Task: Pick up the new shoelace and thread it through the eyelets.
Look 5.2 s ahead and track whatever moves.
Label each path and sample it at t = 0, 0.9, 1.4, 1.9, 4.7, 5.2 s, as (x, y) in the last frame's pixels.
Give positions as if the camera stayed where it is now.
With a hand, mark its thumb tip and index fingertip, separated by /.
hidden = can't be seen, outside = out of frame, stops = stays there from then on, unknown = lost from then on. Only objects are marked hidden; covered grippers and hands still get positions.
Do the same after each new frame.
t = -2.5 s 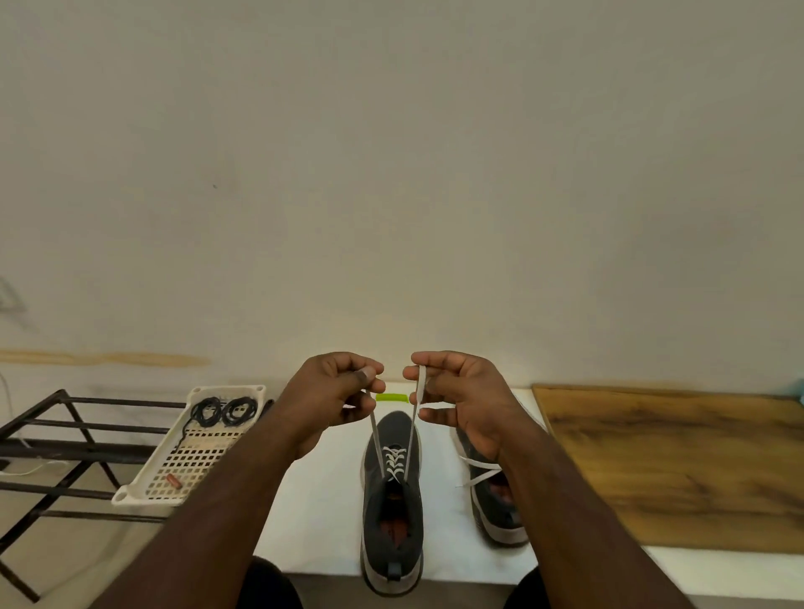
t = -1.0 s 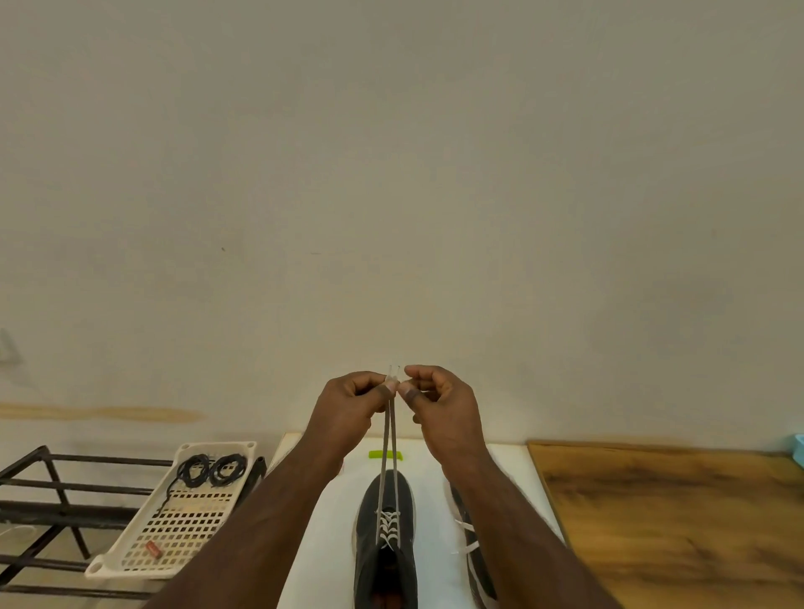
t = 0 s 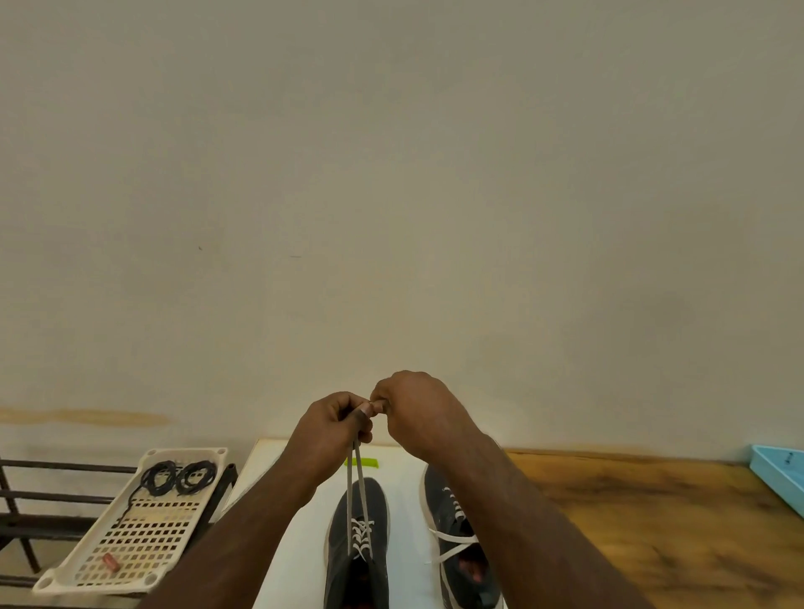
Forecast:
white shoelace: (359, 509) (360, 512) (360, 517) (362, 531) stops
left hand: (364, 404)/(372, 417) (371, 421)/(375, 433) (357, 438)/(373, 440) (365, 493)/(370, 491) (350, 571)/(348, 547) (357, 558)/(358, 545)
right hand: (395, 412)/(381, 410) (398, 421)/(390, 425) (374, 418)/(359, 426) (378, 484)/(381, 476) (373, 546)/(376, 539) (366, 543)/(369, 540)

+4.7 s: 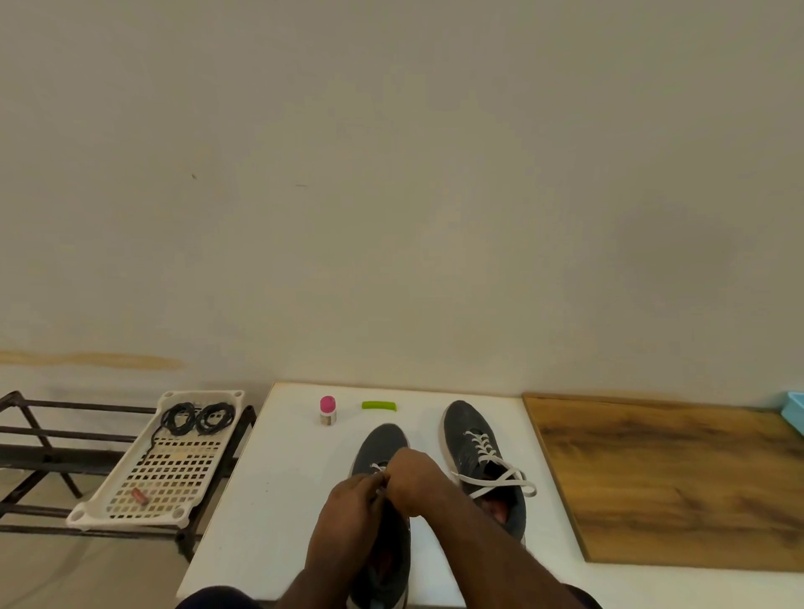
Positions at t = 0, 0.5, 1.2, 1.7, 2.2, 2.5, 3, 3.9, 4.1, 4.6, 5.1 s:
dark grey sneaker: (484, 471) (484, 471) (484, 471) (484, 471) (484, 471) (484, 471) (484, 471) (484, 471) (483, 474) (457, 497) (457, 501)
white shoelace: (491, 467) (491, 467) (491, 467) (491, 467) (491, 467) (491, 467) (491, 467) (491, 467) (498, 470) (465, 487) (481, 481)
left hand: (371, 509)/(369, 486) (379, 499)/(379, 486) (376, 492)/(388, 474) (380, 489)/(385, 486) (369, 508)/(378, 499) (370, 522)/(372, 507) (371, 504)/(367, 500) (374, 513)/(361, 499) (370, 507)/(359, 492) (391, 490)/(398, 467) (460, 506)/(449, 491)
right hand: (395, 489)/(397, 481) (387, 485)/(390, 482) (388, 482)/(392, 485) (386, 488)/(384, 490) (376, 519)/(368, 500) (373, 522)/(369, 507) (376, 519)/(383, 503) (440, 490)/(444, 476) (466, 505)/(469, 483) (454, 488)/(457, 492) (479, 486)/(485, 495)

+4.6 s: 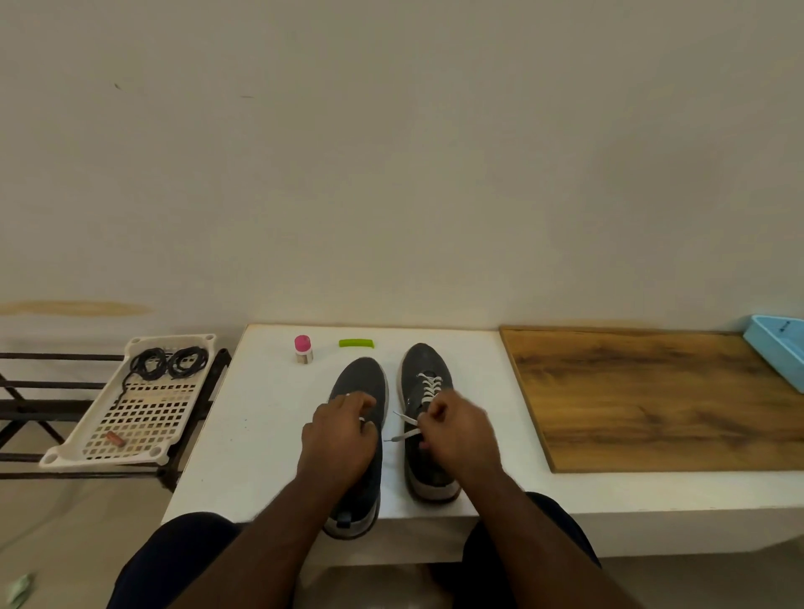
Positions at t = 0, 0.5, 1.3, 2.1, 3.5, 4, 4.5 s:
white shoelace: (425, 403) (437, 402) (394, 391) (440, 378) (442, 367) (438, 389) (434, 383)
left hand: (365, 418)/(372, 397) (434, 429)/(424, 417) (395, 379)/(395, 398) (433, 352)/(445, 365) (443, 394)/(442, 392) (447, 392)/(445, 377) (434, 396)/(443, 390)
right hand: (427, 413)/(429, 417) (453, 411)/(458, 419) (405, 370)/(388, 406) (472, 346)/(475, 358) (446, 354)/(436, 353) (441, 401)/(450, 392) (441, 392)/(442, 394)

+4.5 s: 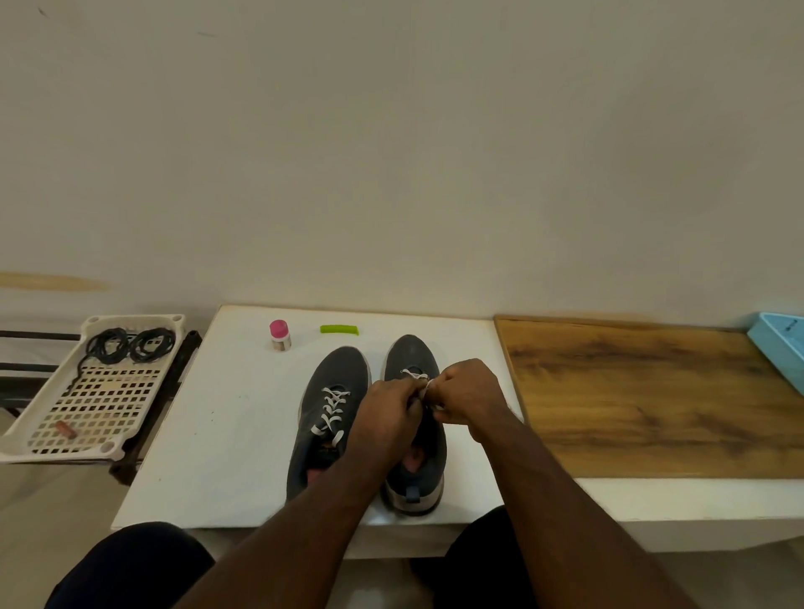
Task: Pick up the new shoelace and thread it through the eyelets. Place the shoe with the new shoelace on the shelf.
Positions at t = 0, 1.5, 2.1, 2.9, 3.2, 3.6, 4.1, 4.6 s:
dark grey sneaker: (415, 426) (415, 426) (412, 422) (412, 423) (414, 422) (411, 424) (395, 440) (397, 436)
white shoelace: (332, 412) (332, 412) (332, 412) (332, 412) (332, 412) (332, 412) (333, 409) (340, 396)
white shoelace: (420, 383) (415, 394) (415, 393) (415, 395) (417, 392) (416, 393) (399, 411) (403, 407)
left hand: (419, 396)/(430, 389) (406, 414)/(407, 413) (407, 420)/(402, 398) (404, 422)/(397, 403) (407, 406)/(397, 391) (385, 411)/(386, 397) (324, 485)/(299, 449) (329, 456)/(291, 445)
right hand: (427, 391)/(428, 393) (414, 424)/(412, 409) (415, 409)/(430, 398) (416, 407)/(436, 397) (421, 416)/(431, 406) (417, 412)/(435, 403) (385, 474)/(416, 425) (378, 470)/(397, 436)

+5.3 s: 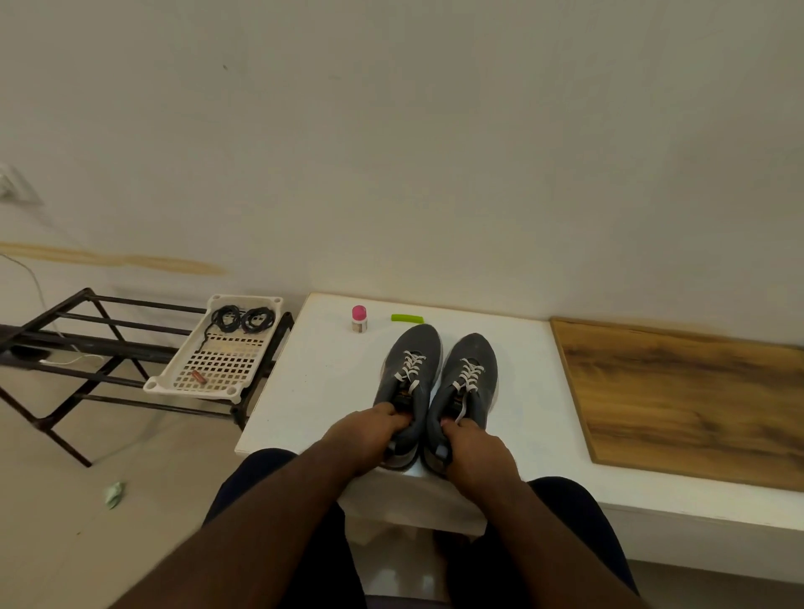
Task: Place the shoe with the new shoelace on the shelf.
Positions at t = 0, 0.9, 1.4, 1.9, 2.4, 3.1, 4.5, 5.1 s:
dark grey sneaker: (407, 390) (212, 324) (104, 312) (105, 329) (111, 333) (102, 324) stops
dark grey sneaker: (462, 398) (261, 326) (151, 307) (147, 321) stops
white shoelace: (410, 369) (202, 301) (95, 288) (98, 305) stops
white shoelace: (469, 377) (272, 303) (159, 289) (153, 305) stops
small bottle with pink cap: (359, 319) (359, 319) (359, 319) (359, 319) (359, 319) (359, 319) (357, 313) (245, 325)
lime green plastic clip: (407, 319) (407, 319) (407, 319) (407, 319) (407, 319) (407, 319) (393, 315) (282, 318)
left hand: (391, 447)/(406, 427) (168, 383)/(182, 354) (58, 356)/(70, 337) (62, 363)/(74, 343) (73, 365)/(76, 346) (143, 347)/(117, 305) (363, 315)/(355, 300) (249, 328)/(246, 317)
right hand: (429, 450)/(438, 429) (211, 383)/(212, 368) (107, 353)/(109, 342) (113, 363)/(111, 352) (116, 370)/(112, 351) (153, 365)/(151, 314) (397, 321)/(395, 312) (287, 329)/(281, 319)

